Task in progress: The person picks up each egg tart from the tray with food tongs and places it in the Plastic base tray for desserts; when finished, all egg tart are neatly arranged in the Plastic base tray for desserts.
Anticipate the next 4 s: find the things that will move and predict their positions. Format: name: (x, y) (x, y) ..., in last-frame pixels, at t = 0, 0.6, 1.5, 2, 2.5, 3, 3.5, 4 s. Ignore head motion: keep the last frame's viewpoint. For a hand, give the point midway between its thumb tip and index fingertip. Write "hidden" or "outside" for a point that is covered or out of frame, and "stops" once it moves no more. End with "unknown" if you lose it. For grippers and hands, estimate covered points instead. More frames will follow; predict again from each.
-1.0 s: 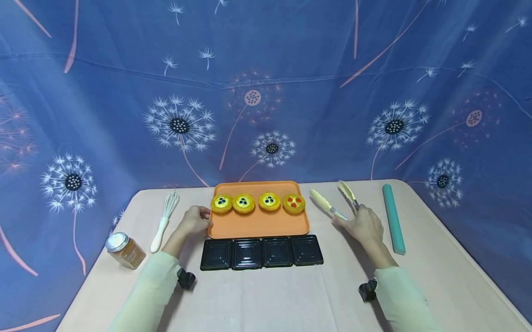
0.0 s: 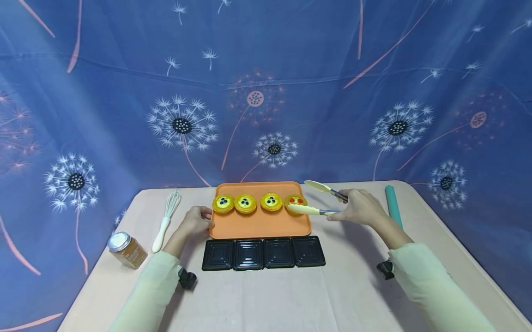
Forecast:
metal food tongs with cream tips: (334, 203) (327, 206) (337, 207) (352, 227) (353, 244) (352, 249) (352, 243) (344, 225)
egg tart with red topping: (295, 203) (295, 203) (300, 201) (310, 220) (307, 240) (309, 246) stops
right hand: (340, 206) (332, 210) (344, 210) (359, 230) (354, 246) (355, 252) (356, 244) (347, 225)

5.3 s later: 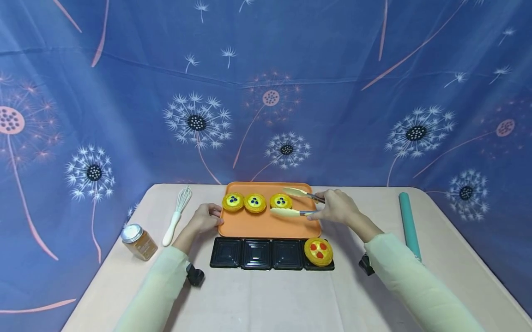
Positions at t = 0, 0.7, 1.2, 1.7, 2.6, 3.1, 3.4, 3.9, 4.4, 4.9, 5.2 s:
metal food tongs with cream tips: (311, 205) (311, 202) (321, 205) (332, 225) (334, 245) (331, 247) (331, 239) (327, 226) (299, 202) (288, 204) (286, 206)
egg tart with blueberries: (281, 203) (282, 200) (284, 203) (289, 221) (289, 247) stops
right hand: (317, 208) (317, 207) (326, 209) (337, 229) (335, 248) (331, 251) (333, 242) (331, 228) (304, 204) (293, 206) (291, 208)

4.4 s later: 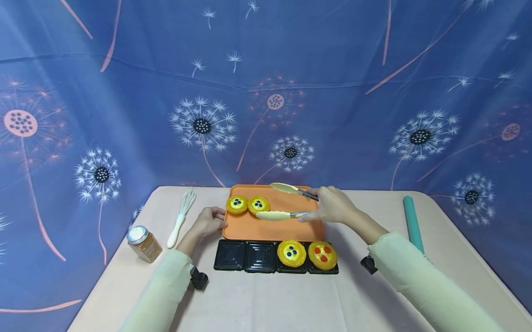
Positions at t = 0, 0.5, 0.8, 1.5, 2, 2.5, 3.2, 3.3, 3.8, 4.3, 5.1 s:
metal food tongs with cream tips: (303, 205) (291, 207) (290, 208) (292, 205) (302, 207) (304, 227) (303, 242) (303, 242) (302, 245) (302, 232) (274, 202)
egg tart with blueberries: (259, 206) (259, 206) (259, 206) (261, 203) (264, 207) (261, 229) (260, 248) (260, 248) (260, 251) stops
right hand: (308, 207) (297, 209) (294, 211) (296, 207) (304, 210) (306, 230) (301, 248) (301, 248) (300, 249) (306, 236) (280, 205)

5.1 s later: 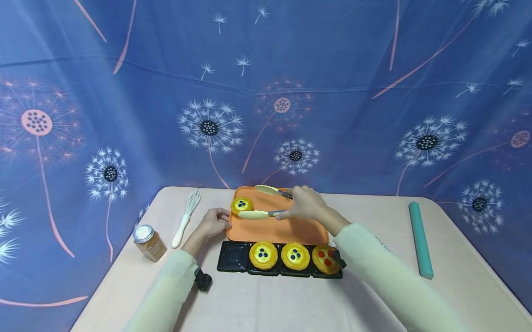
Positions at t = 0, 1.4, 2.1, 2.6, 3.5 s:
metal food tongs with cream tips: (278, 204) (269, 201) (272, 226) (272, 239) (271, 244)
egg tart with blueberries: (242, 207) (240, 199) (235, 229) (232, 245) (232, 252)
right hand: (285, 208) (274, 210) (276, 229) (271, 244) (270, 249)

